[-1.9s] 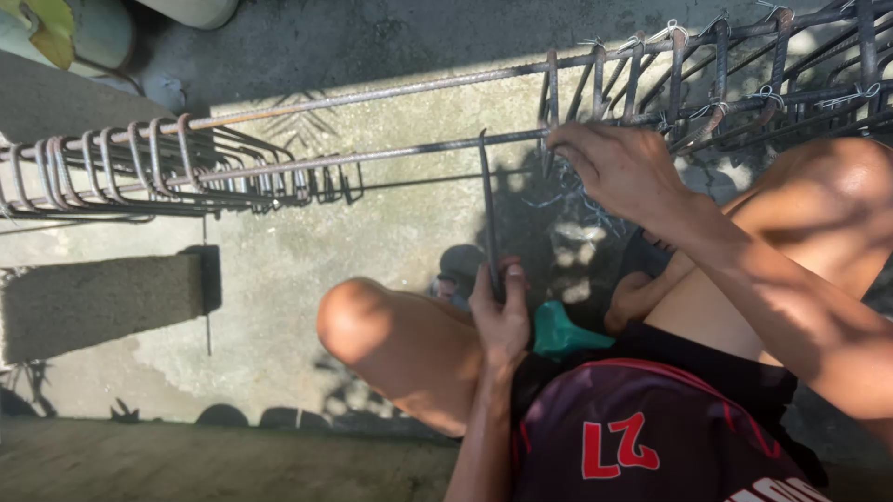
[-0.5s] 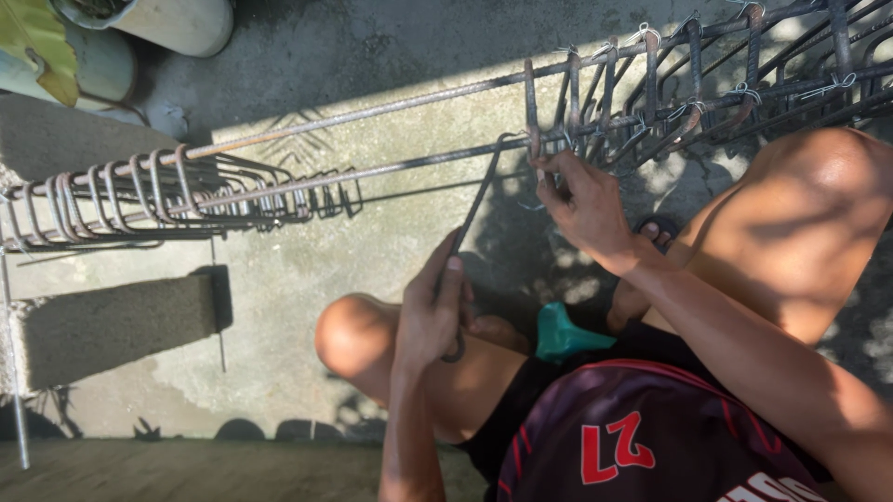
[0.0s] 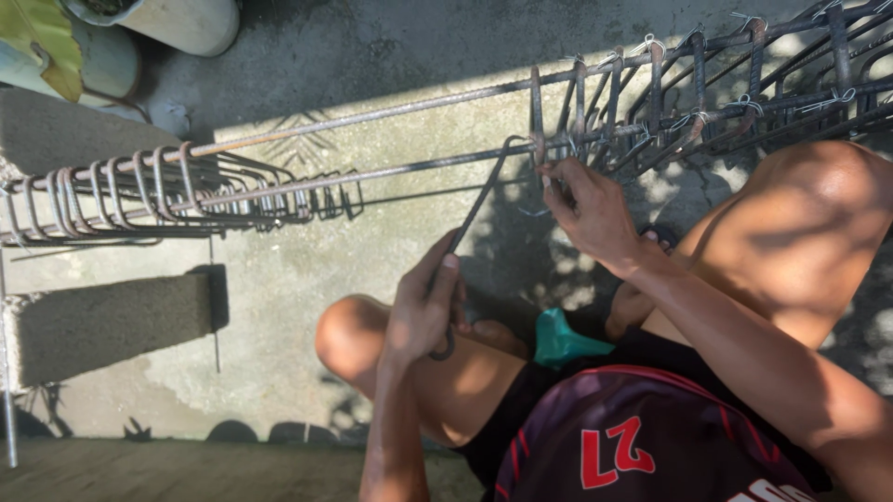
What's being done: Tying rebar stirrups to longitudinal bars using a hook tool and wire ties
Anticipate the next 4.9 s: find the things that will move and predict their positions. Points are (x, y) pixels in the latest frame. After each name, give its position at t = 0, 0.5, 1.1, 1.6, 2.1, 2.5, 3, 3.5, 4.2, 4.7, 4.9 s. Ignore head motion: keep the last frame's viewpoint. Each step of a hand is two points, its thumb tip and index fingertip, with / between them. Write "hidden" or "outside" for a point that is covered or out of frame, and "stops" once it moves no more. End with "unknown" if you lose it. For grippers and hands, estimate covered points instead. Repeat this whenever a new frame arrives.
steel hook tool with loop handle: (453, 247) (453, 242) (465, 256) (478, 259) (500, 262) (498, 260) (449, 247) (484, 260) (499, 260) stops
thin wire tie: (541, 155) (543, 159) (519, 142) (525, 144) (527, 151) (530, 146) (529, 148) (528, 149) (529, 148) (540, 151) (545, 152)
left hand: (448, 260)/(459, 234) (448, 255)/(465, 234) (466, 271)/(473, 243) (482, 281)/(483, 251) (500, 296)/(496, 262) (496, 295)/(493, 259) (462, 264)/(470, 229) (484, 293)/(488, 251) (499, 299)/(490, 253) (495, 290)/(493, 255) (499, 286)/(494, 260)
right hand: (549, 183)/(547, 177) (552, 182)/(550, 176) (554, 178)/(529, 138) (550, 173)/(527, 135) (544, 169)/(527, 143) (539, 172)/(535, 152) (542, 178)/(530, 153) (544, 168)/(534, 155) (535, 155)/(536, 152) (565, 171)/(532, 191) (552, 137)/(498, 170)

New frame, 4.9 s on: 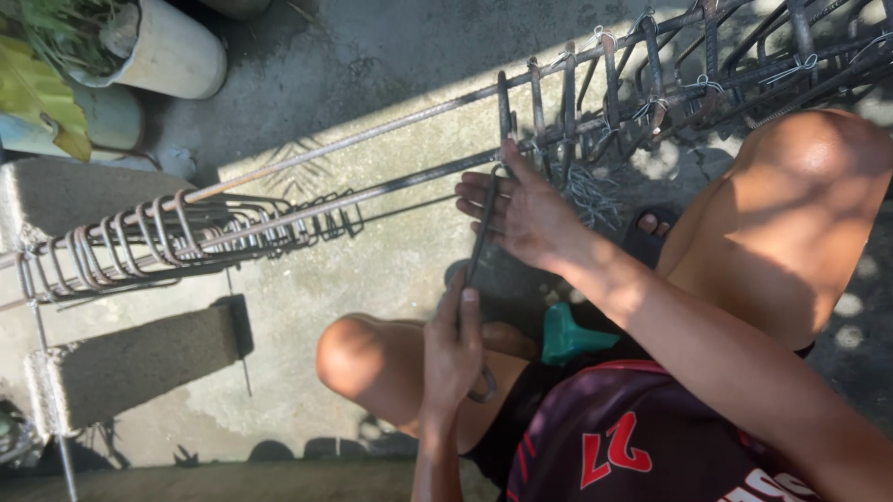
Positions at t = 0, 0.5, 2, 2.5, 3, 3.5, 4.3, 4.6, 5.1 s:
steel hook tool with loop handle: (472, 273) (449, 273) (492, 286) (499, 284) (487, 276) (491, 286) (514, 286) (501, 283) (495, 276)
left hand: (474, 295)/(471, 268) (443, 300)/(456, 303) (472, 304)/(492, 343) (482, 305)/(512, 343) (505, 341)/(478, 299) (502, 358)/(514, 347) (513, 375)/(537, 349) (492, 358)/(468, 313) (498, 330)/(473, 334)
right hand: (512, 140)/(469, 177) (491, 172)/(478, 175) (495, 168)/(486, 177) (493, 176)/(484, 173) (496, 174)/(489, 176) (519, 175)/(499, 176) (514, 174)/(497, 177) (516, 173)/(502, 178) (524, 180)/(496, 173)

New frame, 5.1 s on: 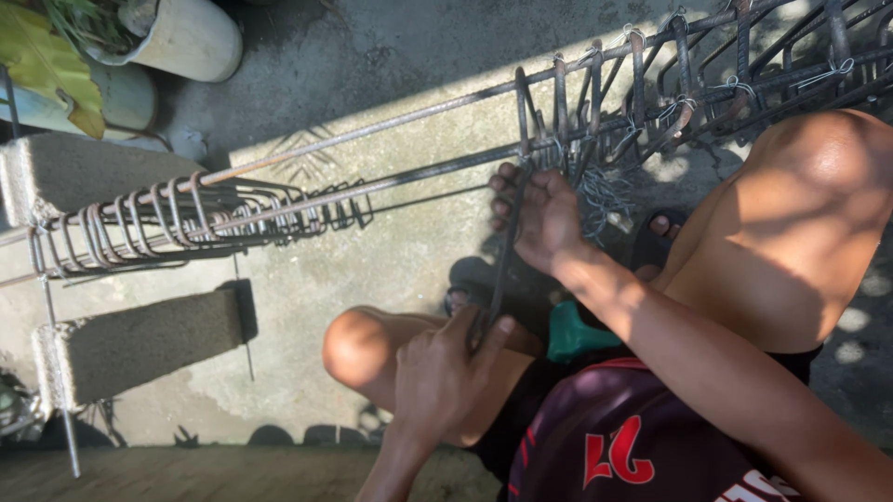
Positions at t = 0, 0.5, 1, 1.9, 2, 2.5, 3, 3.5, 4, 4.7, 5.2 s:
steel hook tool with loop handle: (502, 272) (507, 267) (510, 266) (508, 265) (512, 264) (510, 265) (456, 147) (474, 133) (489, 122) (477, 73) (470, 63)
thin wire tie: (526, 152) (524, 148) (526, 147) (526, 155) (524, 153) (517, 157) (510, 162) stops
left hand: (505, 325)/(479, 329) (515, 331)/(495, 326) (517, 328)/(497, 336) (514, 328)/(515, 344) (519, 329)/(507, 324) (520, 333)/(506, 337) (459, 180)/(484, 187) (446, 115)/(476, 121) (493, 159)/(479, 156) (465, 76)/(447, 100) (465, 64)/(443, 81)
right hand: (535, 176)/(507, 168) (506, 183)/(568, 141) (496, 180)/(561, 101) (509, 158)/(534, 129) (500, 157)/(538, 136) (499, 155)/(528, 136) (496, 155)/(527, 141) (499, 163)/(516, 137) (507, 156)/(507, 120) (497, 167)/(508, 119) (500, 163)/(512, 115)

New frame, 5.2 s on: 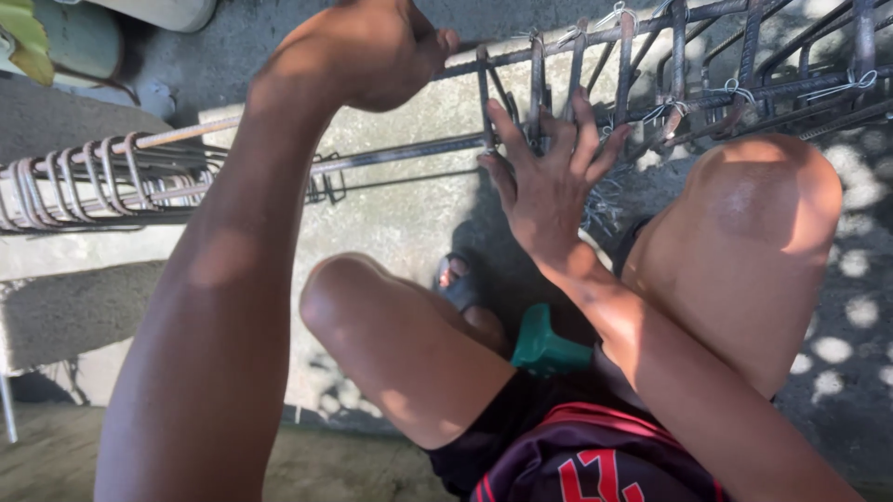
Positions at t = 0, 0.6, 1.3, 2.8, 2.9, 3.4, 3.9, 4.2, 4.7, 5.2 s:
steel hook tool with loop handle: (446, 43) (474, 1) hidden (331, 124) (320, 125) (263, 131) (271, 129) (275, 133) (276, 125) (311, 119)
thin wire tie: (514, 209) (514, 209) (514, 209) (514, 209) (514, 209) (514, 209) (514, 209) (510, 209) (459, 232) (425, 176)
left hand: (440, 44)/(418, 61) (457, 27)/(426, 46) outside (338, 157)/(365, 170) (332, 159)/(351, 168) (274, 160)/(308, 170) (288, 158)/(316, 164) (294, 161)/(318, 169) (308, 150)/(321, 171) (336, 180)/(364, 177)
right hand: (473, 159)/(489, 106) (484, 169)/(496, 117) (501, 161)/(470, 125) (479, 213)/(459, 203) (469, 263)/(450, 255) (509, 249)/(503, 216) (509, 244)/(509, 214) (510, 241)/(512, 215) (480, 223)/(483, 212) (476, 158)/(483, 132)

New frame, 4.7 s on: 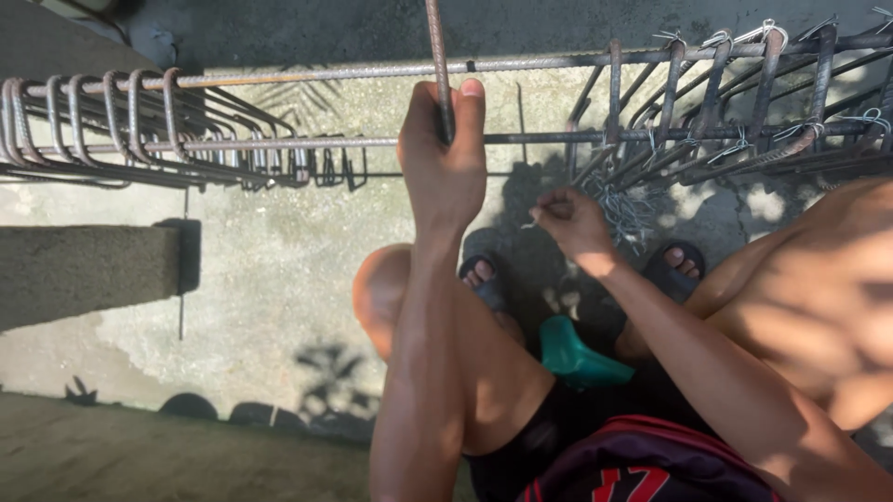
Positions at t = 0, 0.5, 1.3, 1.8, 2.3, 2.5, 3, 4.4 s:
steel hook tool with loop handle: (438, 56) (485, 55) (679, 155) (701, 167) (640, 120) (620, 111) (615, 123) (585, 110)
thin wire tie: (536, 219) (630, 137) (676, 129) (643, 166) (631, 176) (630, 185) (629, 210) (735, 93)
left hand: (470, 91)/(467, 120) (494, 131)/(518, 135) (604, 198)/(602, 182) (621, 215)/(595, 209) (605, 210)/(584, 219) (595, 214)/(590, 205) (594, 221)/(593, 213) (577, 159)/(571, 116)
right hand: (539, 216)/(542, 205) (634, 135)/(646, 108) (636, 106)/(620, 87) (628, 114)/(595, 123) (605, 145)/(607, 199) (602, 157)/(609, 214) (586, 214)/(594, 247) (691, 114)/(702, 81)

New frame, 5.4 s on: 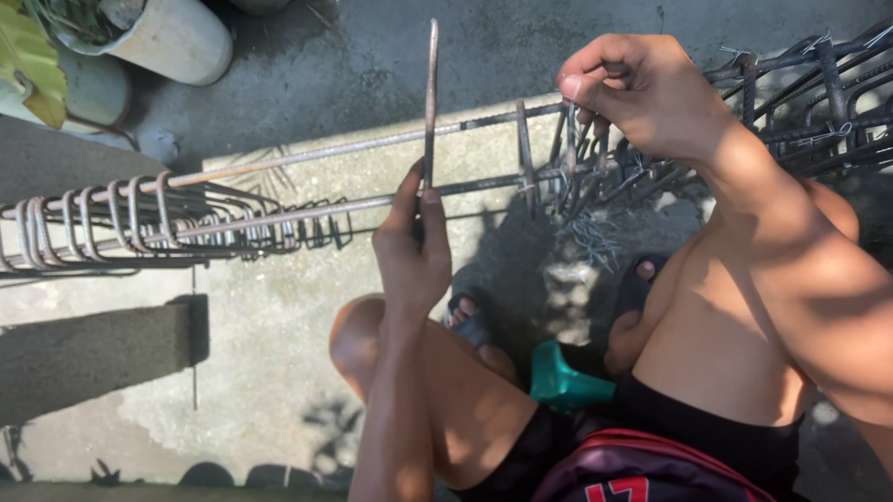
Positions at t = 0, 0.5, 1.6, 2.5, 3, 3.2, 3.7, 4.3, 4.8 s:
steel hook tool with loop handle: (428, 160) (427, 161) (445, 193) (449, 209) (454, 216) (457, 217) (425, 193) (450, 201) (429, 206)
thin wire tie: (572, 112) (543, 113) (536, 117) (523, 100) (519, 104) (522, 109) (521, 108) (528, 105) (525, 114)
left hand: (430, 199)/(428, 167) (430, 195)/(425, 159) (444, 209)/(451, 185) (442, 214)/(464, 207) (455, 225)/(467, 209) (458, 228)/(466, 209) (435, 197)/(451, 200) (462, 203)/(466, 207) (441, 217)/(452, 198)
right hand: (569, 90)/(568, 90) (544, 95)/(541, 93) (552, 125)/(554, 108) (542, 130)/(533, 104) (537, 100)/(532, 96) (533, 96)/(525, 87) (523, 96)/(523, 88) (530, 97)/(522, 88) (532, 102)/(517, 96)

